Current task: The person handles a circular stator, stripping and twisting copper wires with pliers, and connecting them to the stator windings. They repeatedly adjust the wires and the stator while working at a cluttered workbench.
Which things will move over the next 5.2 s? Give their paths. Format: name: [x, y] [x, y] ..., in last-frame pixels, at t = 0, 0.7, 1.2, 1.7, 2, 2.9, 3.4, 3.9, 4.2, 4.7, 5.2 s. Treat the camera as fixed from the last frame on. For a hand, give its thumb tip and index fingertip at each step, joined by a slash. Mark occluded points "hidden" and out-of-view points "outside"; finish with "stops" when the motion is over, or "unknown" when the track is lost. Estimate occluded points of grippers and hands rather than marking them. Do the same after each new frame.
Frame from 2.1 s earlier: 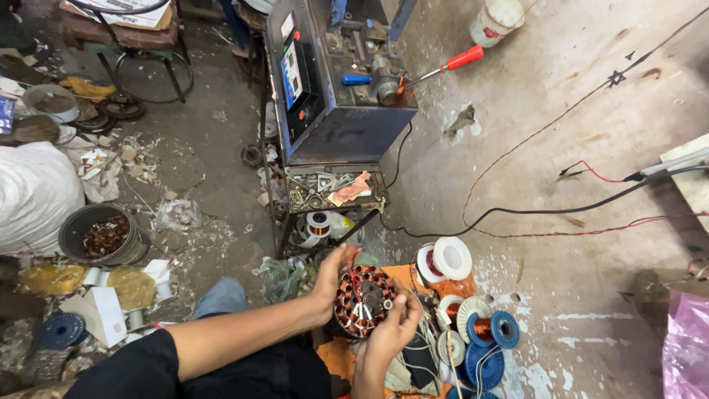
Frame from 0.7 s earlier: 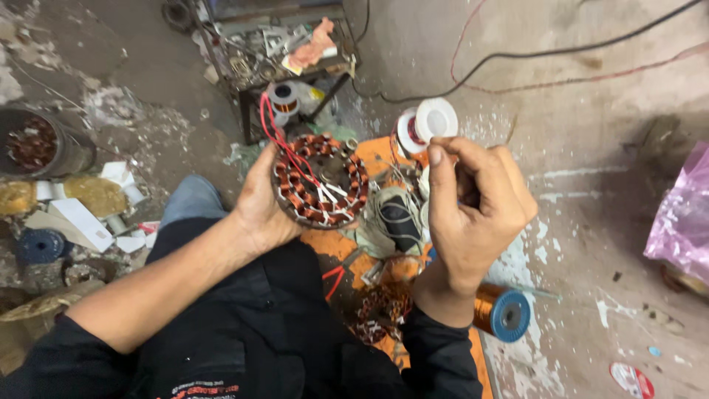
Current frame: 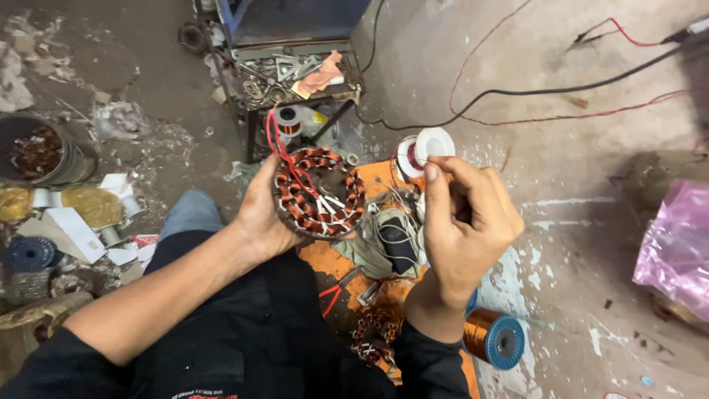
copper-wound circular stator with red leads: [319, 193] [320, 193] [319, 191] [316, 188] [314, 187] [309, 188] stops
left hand: [277, 147]/[330, 157] [279, 143]/[331, 155] [277, 143]/[331, 150] [276, 135]/[330, 147] [275, 136]/[330, 147] [273, 135]/[327, 147] [271, 134]/[316, 148] [268, 134]/[320, 150] [268, 132]/[315, 146] [268, 127]/[329, 143] [269, 128]/[331, 146]
right hand: [436, 166]/[444, 162] [413, 163]/[419, 157] [386, 158]/[391, 149] [377, 146]/[384, 142] [380, 149]/[376, 134] [370, 153]/[362, 137] [369, 153]/[365, 142] [379, 156]/[373, 138] [374, 155]/[372, 142] [388, 152]/[372, 131] [387, 147]/[373, 127]

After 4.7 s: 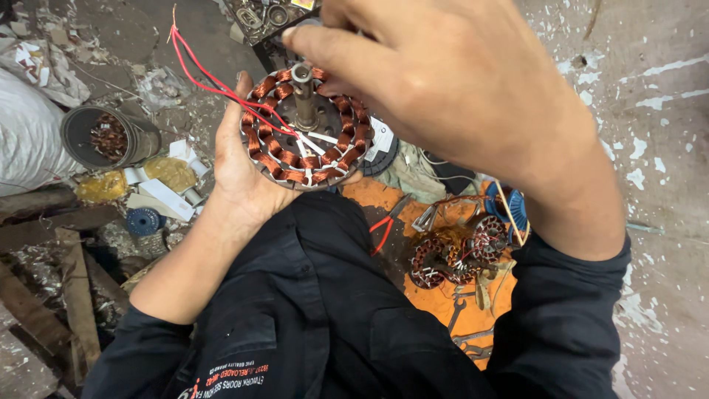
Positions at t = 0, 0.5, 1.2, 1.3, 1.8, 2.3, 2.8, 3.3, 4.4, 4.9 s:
copper-wound circular stator with red leads: [306, 129] [307, 130] [305, 123] [305, 129] [304, 128] [304, 126] [309, 131] [310, 135] [318, 140] [318, 142]
left hand: [235, 72]/[319, 71] [237, 73]/[322, 73] [227, 67]/[314, 60] [226, 66]/[312, 59] [230, 69]/[315, 66] [227, 69]/[309, 65] [245, 75]/[314, 68] [252, 80]/[316, 75] [262, 86]/[320, 80] [263, 84]/[323, 82]
right hand: [366, 75]/[333, 49] [365, 67]/[334, 41] [338, 69]/[282, 35] [339, 70]/[286, 36] [331, 71]/[303, 47] [344, 69]/[338, 27] [346, 140]/[348, 127] [342, 145]/[345, 130] [349, 151]/[352, 138] [343, 157]/[340, 140]

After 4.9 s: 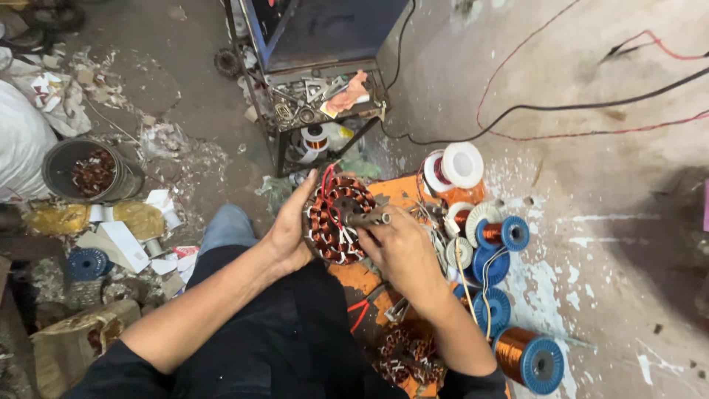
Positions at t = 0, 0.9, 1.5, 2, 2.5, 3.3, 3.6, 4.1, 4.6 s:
copper-wound circular stator with red leads: [342, 219] [344, 225] [354, 228] [368, 226] stops
left hand: [312, 168]/[355, 176] [319, 176]/[360, 186] [337, 179]/[375, 193] [338, 166]/[355, 166] [357, 188]/[358, 173] [366, 199]/[368, 192] [365, 199]/[366, 192] [356, 205]/[361, 199] [355, 235]/[361, 230]
right hand: [360, 235]/[360, 222] [374, 250]/[378, 240] [379, 251]/[391, 216] [382, 234]/[384, 221] [377, 230]/[379, 216] [375, 241]/[378, 226] [378, 232]/[379, 219] [379, 251]/[389, 240] [374, 244]/[380, 238]

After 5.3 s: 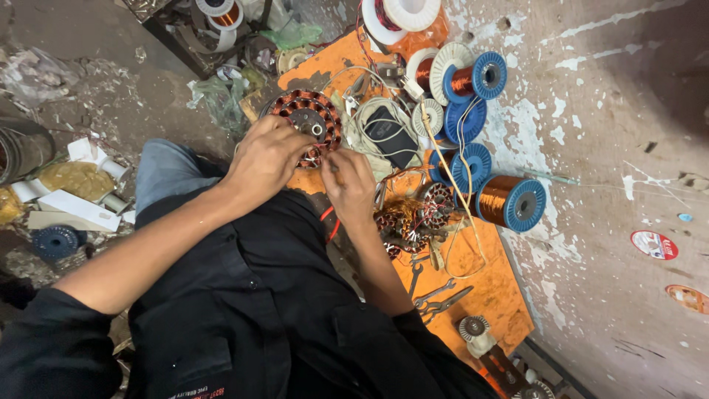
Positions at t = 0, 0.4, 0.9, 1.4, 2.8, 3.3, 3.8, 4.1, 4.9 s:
right hand: [325, 160]/[331, 153] [324, 155]/[331, 150] [328, 151]/[330, 144] [329, 147]/[330, 138] [322, 156]/[323, 147] [328, 154]/[336, 141] [326, 148]/[328, 148] [325, 155]/[328, 139] [323, 159]/[322, 147]

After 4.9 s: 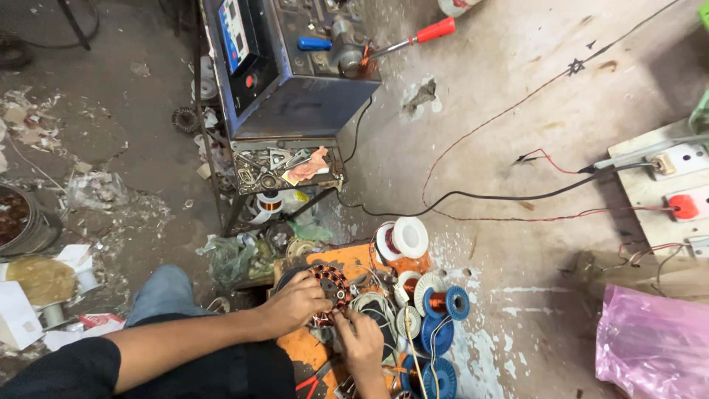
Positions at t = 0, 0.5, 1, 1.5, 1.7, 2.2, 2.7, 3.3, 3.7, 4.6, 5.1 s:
left hand: [316, 312]/[329, 307] [315, 315]/[330, 308] [315, 315]/[330, 309] [314, 314]/[330, 309] [314, 313]/[330, 307] [313, 311]/[329, 308] [313, 311]/[330, 306] [317, 318]/[329, 310] [318, 314]/[327, 305] [320, 313]/[327, 310] [328, 310]/[346, 303]

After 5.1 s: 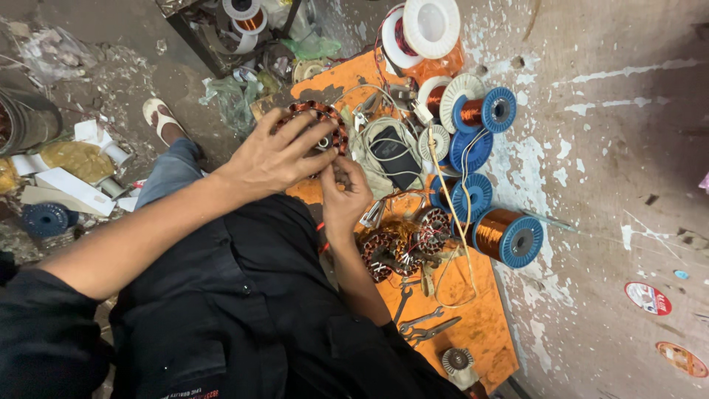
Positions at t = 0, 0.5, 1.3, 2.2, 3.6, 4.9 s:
left hand: [309, 160]/[329, 147] [314, 162]/[323, 150] [315, 159]/[326, 146] [324, 137]/[329, 125] [324, 144]/[324, 124] [301, 147]/[303, 135]
right hand: [326, 162]/[332, 154] [326, 166]/[335, 152] [335, 160]/[341, 155] [328, 156]/[333, 144] [328, 158]/[329, 145] [313, 171]/[324, 161]

